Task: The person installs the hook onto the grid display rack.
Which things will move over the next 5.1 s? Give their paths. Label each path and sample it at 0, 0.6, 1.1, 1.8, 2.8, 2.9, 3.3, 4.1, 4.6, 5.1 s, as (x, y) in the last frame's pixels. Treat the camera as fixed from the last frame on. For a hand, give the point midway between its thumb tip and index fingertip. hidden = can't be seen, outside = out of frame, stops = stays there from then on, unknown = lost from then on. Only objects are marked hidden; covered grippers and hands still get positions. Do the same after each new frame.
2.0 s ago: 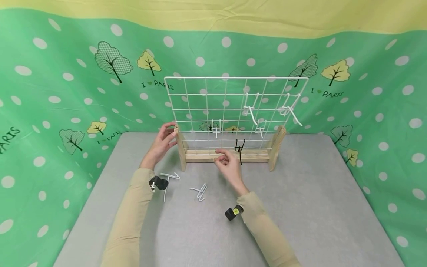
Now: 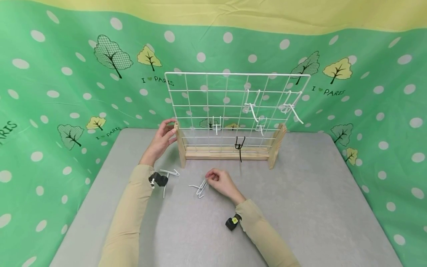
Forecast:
short white wire hook: (199, 188) (199, 188) (200, 188) (201, 187) (201, 186) (201, 186) (202, 185) (202, 182) (204, 180) (206, 176)

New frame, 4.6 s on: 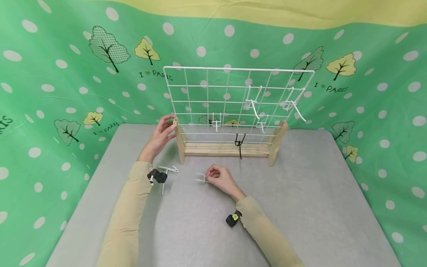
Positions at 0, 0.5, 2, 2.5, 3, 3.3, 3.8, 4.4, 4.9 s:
short white wire hook: (203, 177) (205, 174) (210, 167) (215, 161) (217, 155) (218, 152) (216, 143) (215, 131) (212, 126)
right hand: (204, 178) (207, 175) (214, 168) (218, 163) (221, 158) (222, 155) (221, 148) (219, 134) (216, 129)

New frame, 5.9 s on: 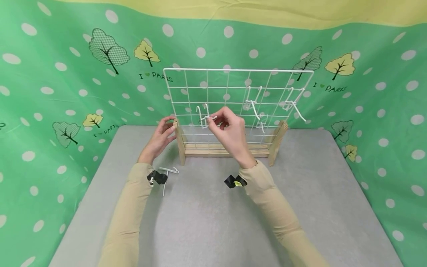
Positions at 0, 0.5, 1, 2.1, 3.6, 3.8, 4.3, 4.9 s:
short white wire hook: (204, 116) (198, 104) (197, 100) (198, 94) (200, 98) stops
right hand: (208, 118) (202, 106) (201, 101) (200, 95) (197, 120) (196, 129) (195, 148) (193, 160)

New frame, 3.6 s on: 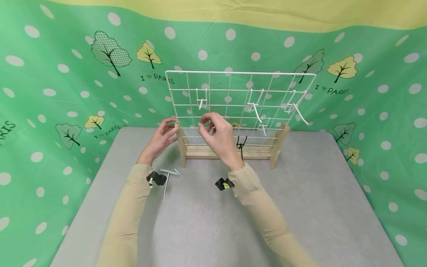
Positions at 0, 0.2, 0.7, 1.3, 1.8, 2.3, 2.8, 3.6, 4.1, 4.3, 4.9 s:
long white wire hook: (168, 176) (168, 176) (168, 176) (168, 176) (168, 176) (168, 176) (168, 176) (168, 176) (169, 176) (171, 176) (179, 176)
right hand: (198, 122) (197, 131) (196, 150) (194, 162) (190, 175) (186, 178) (183, 176) (173, 174) (173, 174) (175, 174) (185, 174)

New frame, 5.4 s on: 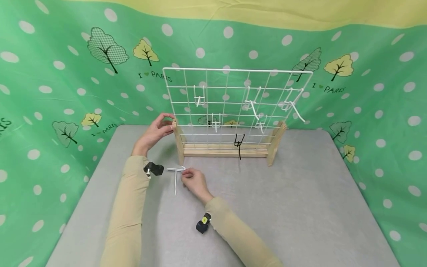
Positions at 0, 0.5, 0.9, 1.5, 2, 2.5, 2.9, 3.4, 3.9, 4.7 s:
long white wire hook: (176, 174) (175, 173) (178, 173) (191, 165) (195, 161) (198, 156) (199, 154) (202, 150) (202, 148) (202, 142)
right hand: (178, 178) (171, 180) (176, 179) (191, 173) (195, 168) (199, 163) (200, 160) (202, 156) (203, 154) (202, 148)

